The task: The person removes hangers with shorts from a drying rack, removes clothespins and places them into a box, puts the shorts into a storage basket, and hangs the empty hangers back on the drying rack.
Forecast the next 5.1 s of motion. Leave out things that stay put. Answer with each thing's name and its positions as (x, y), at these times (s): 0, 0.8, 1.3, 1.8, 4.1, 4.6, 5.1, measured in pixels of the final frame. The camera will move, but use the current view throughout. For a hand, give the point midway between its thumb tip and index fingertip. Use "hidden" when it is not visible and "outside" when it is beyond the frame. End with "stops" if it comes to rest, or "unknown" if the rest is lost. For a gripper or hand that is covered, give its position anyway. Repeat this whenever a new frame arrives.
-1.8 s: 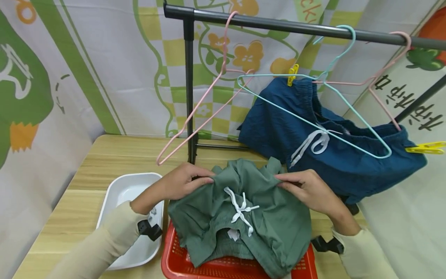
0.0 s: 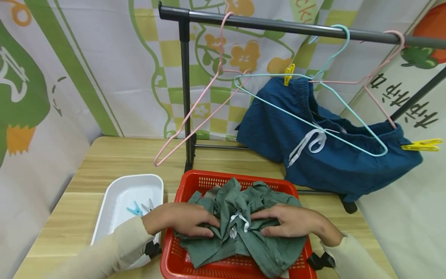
blue shorts: (325, 146) (325, 146) (325, 146) (325, 146) hidden (339, 191) (334, 204)
pink wire hanger: (358, 92) (358, 92) (358, 92) (358, 92) hidden (365, 138) (353, 159)
yellow clothespin: (289, 74) (289, 74) (289, 74) (289, 74) hidden (299, 113) (288, 137)
yellow clothespin: (422, 145) (422, 145) (422, 145) (422, 145) hidden (438, 201) (426, 216)
left hand: (220, 232) (232, 216) (239, 194) (213, 190) (191, 201) stops
right hand: (257, 222) (293, 196) (324, 189) unknown

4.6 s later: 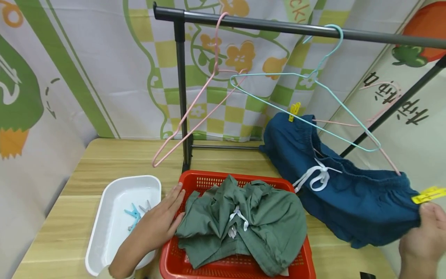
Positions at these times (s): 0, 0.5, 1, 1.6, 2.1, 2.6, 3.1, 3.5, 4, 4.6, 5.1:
blue shorts: (334, 188) (330, 201) (320, 204) (290, 198) (261, 193) (256, 192) (252, 196) (249, 197) stops
pink wire hanger: (358, 136) (347, 156) (319, 164) (293, 163) (263, 162) (267, 157) (257, 168) (250, 174) (246, 180) stops
yellow clothespin: (294, 112) (284, 136) (261, 154) (229, 162) (193, 172) (181, 161) (180, 176) (179, 182) (178, 189) (177, 197) (160, 193)
yellow clothespin: (429, 195) (417, 210) (389, 202) (361, 189) (331, 177) (339, 174) (328, 180) (324, 183) (321, 186) stops
right hand: (423, 199) (411, 213) (389, 204) unknown

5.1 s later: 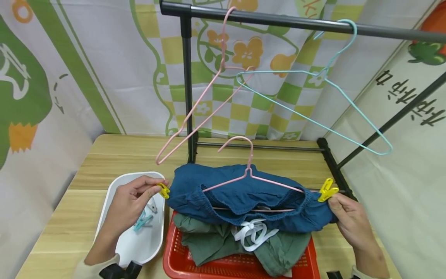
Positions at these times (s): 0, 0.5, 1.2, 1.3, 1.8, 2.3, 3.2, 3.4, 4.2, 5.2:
blue shorts: (252, 199) (251, 199) (251, 199) (251, 199) (251, 200) (253, 201) (239, 190) stops
yellow clothespin: (164, 191) (142, 193) (143, 211) (143, 211) (136, 213) (127, 215) stops
left hand: (167, 186) (151, 192) (152, 208) (152, 207) (183, 199) (261, 203) (337, 191) (334, 194) (332, 197) (332, 189)

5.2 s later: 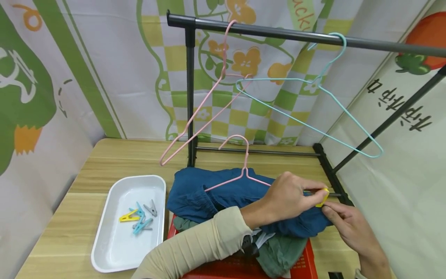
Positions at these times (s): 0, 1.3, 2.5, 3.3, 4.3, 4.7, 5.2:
blue shorts: (238, 194) (251, 203) (250, 201) (251, 201) (253, 200) (255, 200) (256, 202)
pink wire hanger: (245, 181) (246, 184) (250, 183) stops
yellow clothespin: (323, 197) (211, 187) (134, 208) (136, 217) stops
left hand: (327, 189) (212, 188) (143, 209) (149, 212) (203, 195) (210, 191) (218, 187)
right hand: (320, 204) (318, 200) (322, 198) (322, 198) (328, 196) (330, 198) (333, 200)

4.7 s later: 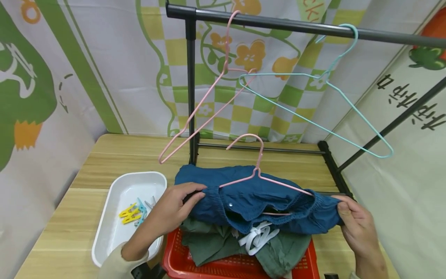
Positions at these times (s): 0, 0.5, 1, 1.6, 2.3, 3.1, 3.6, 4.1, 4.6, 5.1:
blue shorts: (257, 200) (258, 203) (257, 204) (254, 200) (254, 198) (251, 198) (250, 201) (248, 202) stops
pink wire hanger: (256, 182) (255, 184) (253, 185) (241, 183) (232, 183) (228, 183) (220, 171) (233, 184) (236, 188) (240, 193)
left hand: (211, 191) (219, 187) (214, 186) (202, 184) (196, 186) (195, 186) (194, 182) (200, 188) (204, 191) (207, 194)
right hand: (335, 199) (339, 202) (331, 202) (335, 202) (338, 202) (331, 206) (324, 208) (320, 210) (345, 196) (310, 211)

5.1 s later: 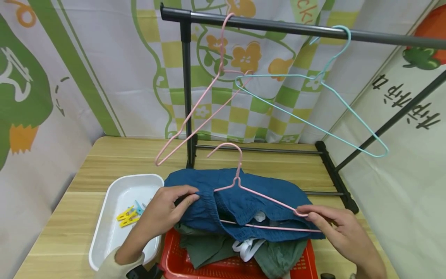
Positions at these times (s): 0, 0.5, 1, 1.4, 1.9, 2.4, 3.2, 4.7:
blue shorts: (244, 205) (244, 205) (244, 205) (243, 205) (244, 211) (246, 219) stops
pink wire hanger: (237, 195) (240, 195) (261, 191) (289, 187) (325, 148) (327, 106) (313, 88) (312, 94)
left hand: (204, 195) (205, 197) (201, 201) (198, 199) (195, 210) (196, 214) (200, 225) (191, 193)
right hand: (307, 211) (307, 215) (329, 211) (358, 214) (387, 196) (378, 165) (368, 137) (343, 176)

